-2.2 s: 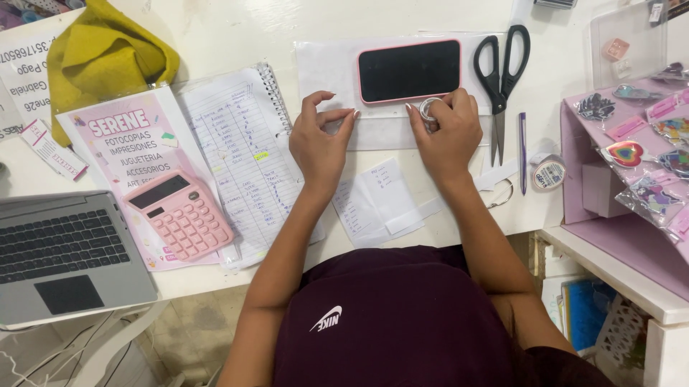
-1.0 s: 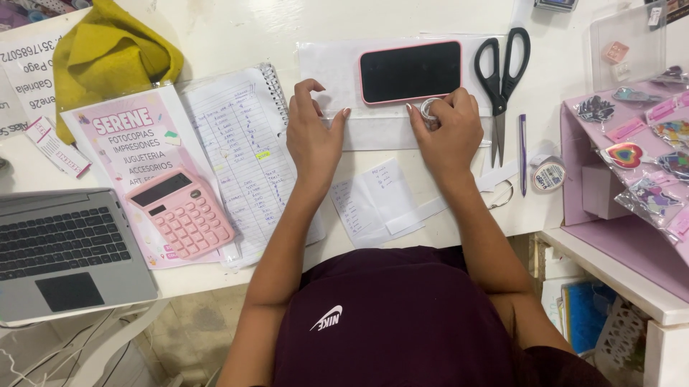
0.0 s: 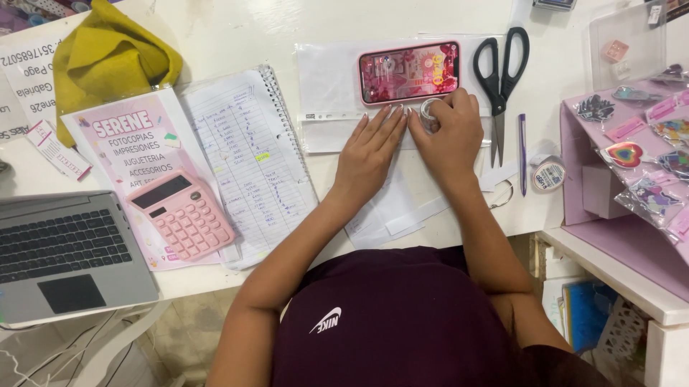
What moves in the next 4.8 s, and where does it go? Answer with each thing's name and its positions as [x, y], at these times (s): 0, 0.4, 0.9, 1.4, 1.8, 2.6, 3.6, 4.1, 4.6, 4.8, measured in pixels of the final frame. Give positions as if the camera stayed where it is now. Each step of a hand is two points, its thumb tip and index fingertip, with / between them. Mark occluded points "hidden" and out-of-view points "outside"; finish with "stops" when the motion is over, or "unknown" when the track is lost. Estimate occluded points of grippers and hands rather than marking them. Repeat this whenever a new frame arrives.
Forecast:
small patterned tape roll: [430, 110] [431, 110] [434, 111] [434, 110] [443, 110] [444, 111] [444, 116] [452, 117] stops
left hand: [394, 140]/[407, 118] [397, 138]/[410, 114] [395, 137]/[410, 112] [403, 134]/[415, 109] [401, 133]/[414, 109] [402, 135]/[414, 109] [410, 135]/[424, 109] [409, 136]/[422, 109] [413, 136]/[430, 112] [402, 138]/[418, 113]
right hand: [411, 111]/[433, 127] [418, 112]/[434, 117] [425, 108]/[441, 119] [423, 108]/[439, 120] [432, 106]/[448, 117] [439, 104]/[449, 115] [438, 118]/[448, 123] [447, 107]/[458, 116] stops

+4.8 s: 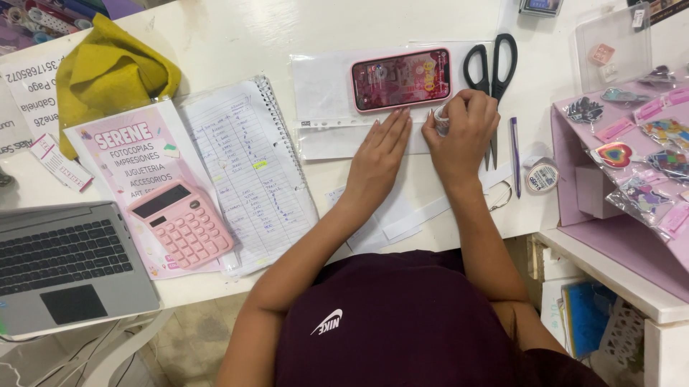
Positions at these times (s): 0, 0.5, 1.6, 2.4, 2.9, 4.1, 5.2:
clear plastic sleeve with white paper: [385, 103] [385, 103] [385, 103] [359, 91] stops
small patterned tape roll: [442, 120] [444, 119] [446, 118] [399, 142] [396, 149] [401, 161] [407, 169]
left hand: [396, 144]/[411, 120] [373, 139]/[340, 113] [376, 155]/[398, 131] [323, 115]/[336, 99] [330, 124]/[344, 102] [373, 159]/[389, 135] [381, 175]/[402, 154]
right hand: [437, 114]/[447, 122] [440, 113]/[445, 121] [438, 119]/[446, 119] [396, 145]/[402, 147] [392, 147]/[401, 154] [404, 167]/[406, 158] [410, 174]/[410, 160]

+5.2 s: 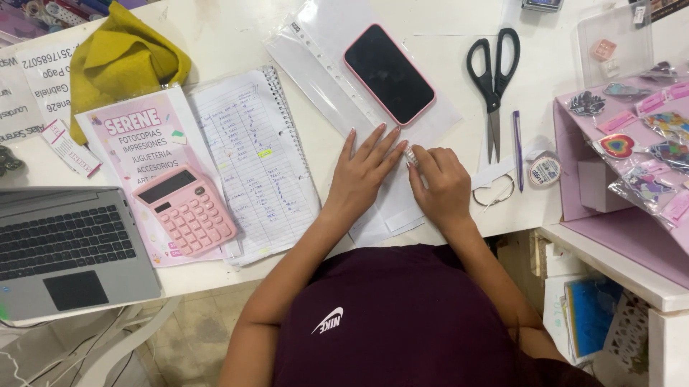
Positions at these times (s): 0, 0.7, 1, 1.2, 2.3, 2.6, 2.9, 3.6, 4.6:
small patterned tape roll: [411, 157] [414, 157] [415, 162] [416, 163] [408, 165] [403, 162] [402, 164] [380, 173] [382, 177]
left hand: [385, 164]/[407, 143] [381, 169]/[411, 145] [383, 169]/[414, 147] [384, 166]/[413, 147] [381, 161]/[353, 123] [373, 158]/[351, 123] [353, 140]/[328, 112] [366, 172]/[380, 146] [363, 176]/[381, 157]
right hand: [414, 162]/[414, 148] [418, 160]/[415, 146] [421, 166]/[418, 155] [423, 165]/[420, 151] [405, 178]/[414, 153] [402, 173]/[406, 164] [400, 174]/[404, 167] [379, 184]/[381, 177] [381, 190]/[381, 178]

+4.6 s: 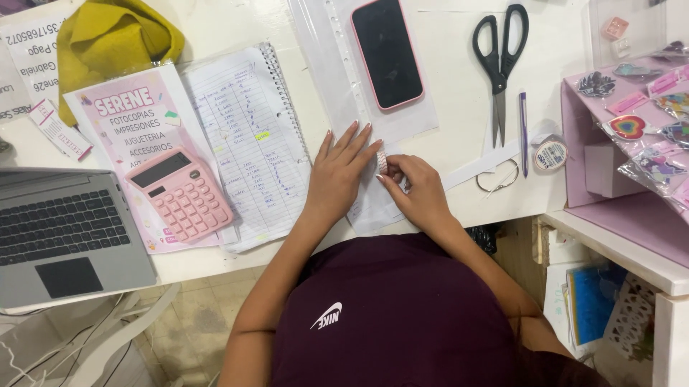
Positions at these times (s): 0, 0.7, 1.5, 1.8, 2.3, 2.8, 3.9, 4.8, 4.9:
small patterned tape roll: [382, 162] [378, 154] hidden hidden hidden hidden [346, 158] [348, 168] [346, 168]
black-handled scissors: [498, 82] [498, 82] [496, 84] [492, 79] [482, 89] [384, 160] [422, 170] [399, 146] [373, 145]
left hand: [363, 160]/[381, 141] [369, 157]/[378, 141] [434, 121]/[452, 94] [431, 96]/[437, 85] [445, 103]/[448, 94] [329, 123]/[332, 106] [340, 166]/[335, 153] [355, 173]/[344, 172] [353, 173]/[342, 173]
right hand: [382, 175]/[382, 163] [450, 116]/[465, 86] [451, 108]/[461, 74] [447, 109]/[455, 80] [461, 103]/[463, 77] [391, 178]/[406, 158] [442, 190]/[443, 159] [421, 164]/[416, 132] [398, 162]/[391, 133]

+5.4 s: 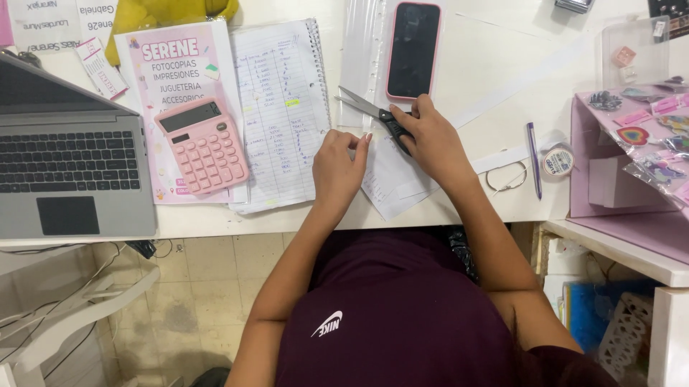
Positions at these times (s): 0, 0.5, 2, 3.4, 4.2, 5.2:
small patterned tape roll: [367, 141] [365, 146] [364, 143] [388, 150] [400, 144] [404, 139]
black-handled scissors: [386, 117] [405, 121] [402, 144] [469, 90] stops
left hand: [367, 135]/[360, 150] [367, 152]/[358, 144] [363, 155]/[359, 137] [380, 158]/[384, 148] [397, 150]/[392, 130] [414, 172]/[408, 111]
right hand: [406, 137]/[394, 108] [424, 143]/[414, 112] [430, 146]/[420, 140] [393, 166]/[385, 154] [410, 151]/[404, 151] [401, 152]/[407, 152]

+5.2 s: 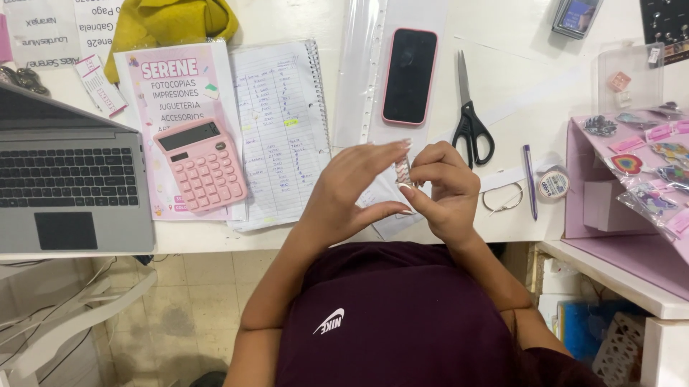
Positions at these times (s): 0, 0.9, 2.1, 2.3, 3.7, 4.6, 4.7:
clear plastic sleeve with white paper: [388, 69] [388, 69] [388, 69] [388, 69] [388, 69] [377, 81] [378, 82]
small patterned tape roll: [403, 172] [404, 175] [349, 160] [319, 154] hidden [305, 142] [305, 142]
left hand: [412, 205]/[407, 149] [405, 181]/[404, 149] [355, 171]/[351, 147] [325, 160]/[319, 141] [345, 125]/[337, 95] [358, 153]/[352, 150] [356, 145]/[350, 148]
right hand: [400, 183]/[406, 182] [445, 164]/[395, 185] [352, 175]/[349, 166] [340, 171]/[328, 151] [368, 156]/[367, 133] [388, 125]/[421, 93] [390, 127]/[424, 98]

